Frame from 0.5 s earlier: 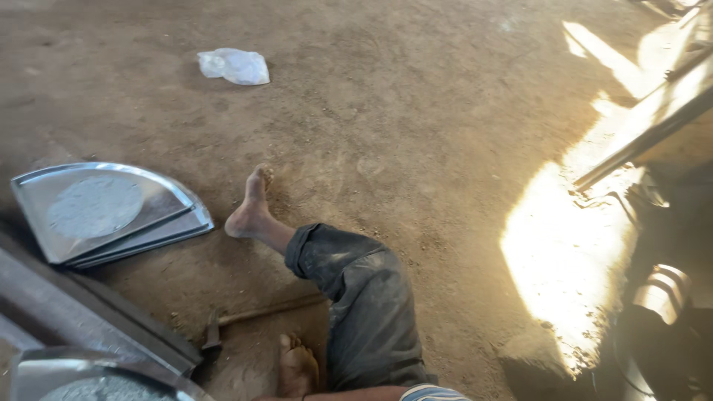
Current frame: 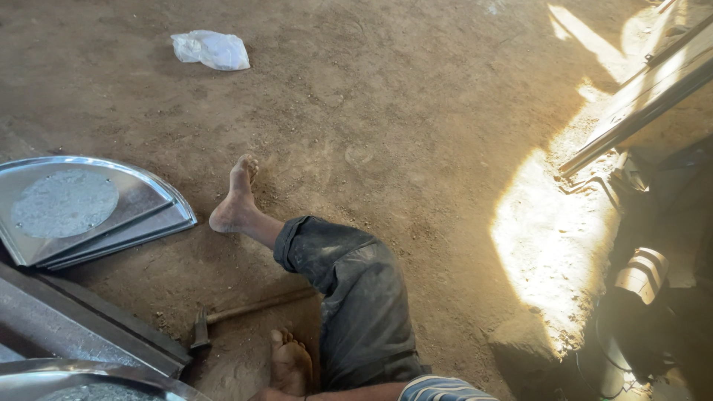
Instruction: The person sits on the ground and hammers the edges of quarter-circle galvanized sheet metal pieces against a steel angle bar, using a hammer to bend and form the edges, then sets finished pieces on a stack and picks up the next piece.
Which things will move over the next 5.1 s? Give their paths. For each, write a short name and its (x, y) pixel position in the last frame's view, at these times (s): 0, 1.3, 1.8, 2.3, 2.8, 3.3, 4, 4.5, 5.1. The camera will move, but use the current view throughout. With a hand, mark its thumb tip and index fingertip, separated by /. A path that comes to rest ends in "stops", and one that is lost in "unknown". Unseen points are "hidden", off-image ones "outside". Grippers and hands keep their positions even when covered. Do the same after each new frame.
quarter-circle galvanized metal tray: (95, 390) outside outside outside outside outside outside outside outside
wooden-handled hammer: (243, 312) (243, 312) (243, 312) (243, 312) (243, 312) (243, 312) (242, 312) (219, 353) (213, 306)
left hand: (127, 381)/(78, 364) outside outside outside outside outside outside outside outside
right hand: outside outside outside outside (156, 356)/(159, 354) (161, 358)/(166, 357) (266, 307)/(271, 296) (251, 372)/(266, 364) (241, 346)/(249, 347)

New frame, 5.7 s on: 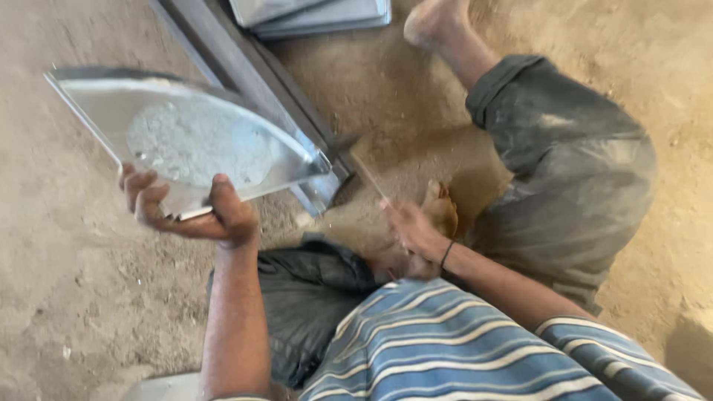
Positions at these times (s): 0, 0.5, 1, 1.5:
quarter-circle galvanized metal tray: (195, 139) (198, 149) (209, 156) (212, 158)
wooden-handled hammer: (373, 182) (394, 173) (386, 148) (418, 145)

